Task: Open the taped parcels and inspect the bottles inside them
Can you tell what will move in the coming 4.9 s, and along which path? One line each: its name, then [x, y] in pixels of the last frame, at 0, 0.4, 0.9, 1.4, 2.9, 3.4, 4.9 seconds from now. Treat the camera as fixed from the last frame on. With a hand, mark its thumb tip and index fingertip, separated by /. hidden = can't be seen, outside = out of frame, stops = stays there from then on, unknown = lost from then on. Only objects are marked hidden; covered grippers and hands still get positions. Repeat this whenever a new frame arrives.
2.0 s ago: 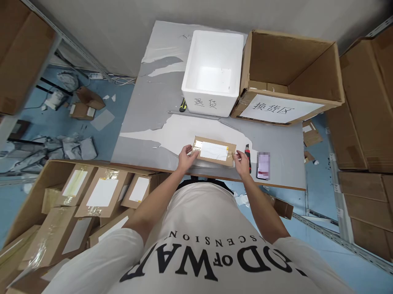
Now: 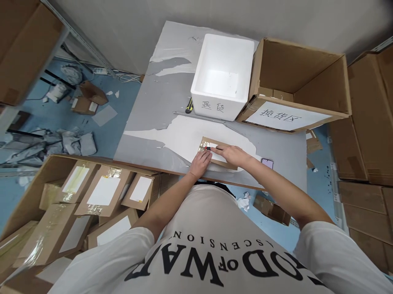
red and black utility knife: [216, 150] [223, 153] [251, 162] [263, 158] [247, 161] [249, 167] [233, 131]
left hand: [210, 161]/[213, 155] [210, 162]/[212, 155] [209, 161]/[212, 154] [209, 162]/[213, 155] [212, 161]/[210, 138] [212, 160]/[210, 137] [203, 163]/[202, 162]
right hand: [225, 153]/[210, 149] [232, 155]/[218, 152] [270, 169]/[248, 161] [263, 168]/[269, 157] [248, 166]/[247, 157] [251, 173]/[248, 164] [232, 132]/[234, 131]

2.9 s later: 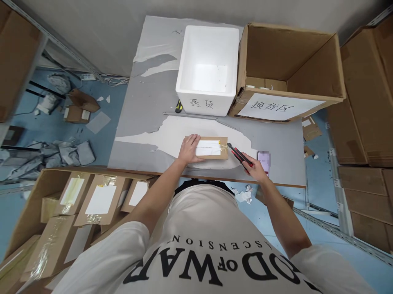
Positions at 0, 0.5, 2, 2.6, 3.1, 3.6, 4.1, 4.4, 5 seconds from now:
red and black utility knife: [240, 158] [242, 163] [221, 129] [234, 159] [230, 170] [234, 138] [242, 157] [240, 162] [242, 164]
left hand: [205, 160]/[201, 137] [205, 159]/[201, 136] [196, 164]/[196, 162] [198, 144]/[196, 138] [205, 130]/[206, 129] [189, 151]/[188, 149] [205, 160]/[206, 134] [208, 162]/[207, 135] [209, 159]/[206, 136]
right hand: [241, 162]/[241, 153] [245, 169]/[242, 159] [223, 129]/[225, 128] [235, 163]/[235, 158] [231, 171]/[230, 169] [234, 138]/[235, 136] [242, 159]/[241, 154] [240, 165]/[243, 155] [242, 166]/[242, 157]

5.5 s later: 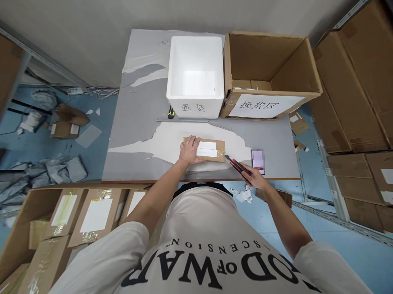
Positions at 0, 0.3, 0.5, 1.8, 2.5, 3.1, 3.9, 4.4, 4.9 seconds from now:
red and black utility knife: [238, 167] [253, 164] [247, 161] [231, 167] stops
left hand: [206, 161]/[200, 138] [206, 162]/[199, 138] [205, 161]/[200, 139] [203, 177]/[202, 156] [194, 167]/[197, 152] [187, 159]/[189, 140] [196, 157]/[197, 155] [185, 149]/[192, 140] [193, 164]/[182, 143]
right hand: [240, 172]/[237, 163] [251, 169]/[252, 159] [247, 166]/[249, 157] [209, 143]/[205, 140] [209, 142]/[201, 140] [212, 162]/[205, 159] unknown

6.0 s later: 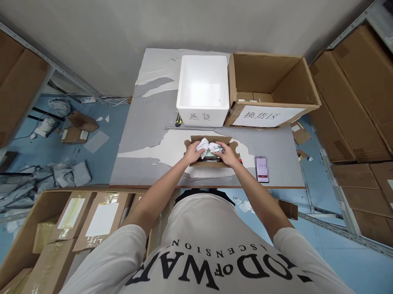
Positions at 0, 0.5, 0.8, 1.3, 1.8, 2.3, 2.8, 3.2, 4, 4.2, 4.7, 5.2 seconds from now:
small brown cardboard parcel: [211, 151] [211, 151] [211, 151] [211, 151] [211, 151] [211, 151] [211, 154] [216, 154] [207, 132] stops
crumpled white packing paper: [209, 147] [153, 154] [162, 166] [159, 167] stops
pale green product box: [211, 155] [211, 155] [211, 155] [208, 151] [213, 153] [214, 151] [215, 152] [216, 147] [221, 171] [220, 172] [213, 161] [217, 159]
left hand: [204, 149]/[203, 145] [154, 156]/[150, 153] [158, 164]/[153, 162] [192, 152]/[192, 143] [200, 160]/[204, 149] [202, 161]/[204, 149] [209, 165]/[205, 148] [201, 160]/[203, 162] [190, 142]/[194, 141] [191, 142]/[194, 140] [210, 170]/[208, 152] [217, 169]/[212, 149]
right hand: [216, 153]/[214, 143] [162, 156]/[162, 145] [170, 169]/[171, 156] [223, 154]/[220, 147] [226, 157]/[223, 149] [225, 159]/[225, 147] [222, 158]/[222, 150] [223, 152]/[220, 141] [230, 181]/[223, 175] [227, 181]/[221, 174] [216, 167]/[212, 159] [226, 171]/[216, 169]

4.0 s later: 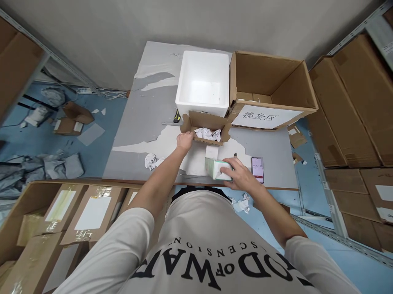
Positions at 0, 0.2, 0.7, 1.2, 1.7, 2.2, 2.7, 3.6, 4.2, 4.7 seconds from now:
pale green product box: [218, 169] [216, 170] [210, 159] [214, 157] [214, 157] [214, 159] [215, 161] [213, 160] [195, 159] [194, 164]
cream bottle with strap: hidden hidden hidden hidden hidden hidden hidden [219, 160] [237, 148] [222, 148]
left hand: [189, 139]/[193, 138] [189, 138]/[192, 137] [207, 168]/[206, 150] [214, 167]/[210, 147] [215, 169]/[207, 143] [215, 169]/[207, 143] [214, 170]/[212, 150] [210, 168]/[212, 154] [196, 166]/[203, 149] [203, 167]/[207, 155]
right hand: [227, 179]/[220, 172] [223, 179]/[217, 172] [213, 165]/[210, 156] [223, 169]/[213, 167] [219, 159]/[213, 155] [217, 160]/[212, 158] [219, 163]/[212, 161] [225, 162]/[215, 158] [250, 131]/[246, 120] [233, 129]/[233, 127]

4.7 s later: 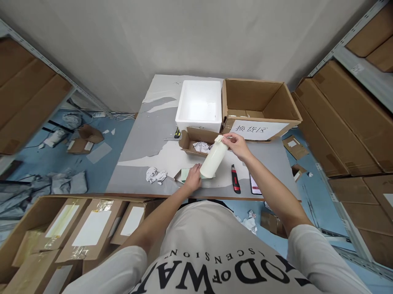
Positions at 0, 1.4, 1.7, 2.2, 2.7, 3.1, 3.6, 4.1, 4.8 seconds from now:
pale green product box: [192, 175] [187, 174] [187, 174] [187, 174] [187, 174] [196, 174] [201, 168] [199, 172] [196, 172]
cream bottle with strap: [214, 157] [215, 161] [213, 162] [212, 164] [215, 163] [229, 160] [236, 150] [217, 156] [202, 164]
left hand: [201, 178]/[203, 166] [214, 185]/[204, 167] [215, 184]/[204, 170] [200, 179]/[208, 172] [198, 173]/[205, 173] [200, 184]/[204, 167] [202, 178]/[197, 164] [203, 180]/[198, 167] [200, 181]/[195, 169]
right hand: [222, 139]/[223, 138] [221, 148]/[223, 138] [217, 149]/[221, 137] [231, 151]/[225, 137] [225, 154]/[226, 141] [239, 156]/[244, 144] [248, 154]/[261, 136] [225, 161]/[233, 146] [207, 173]/[204, 161]

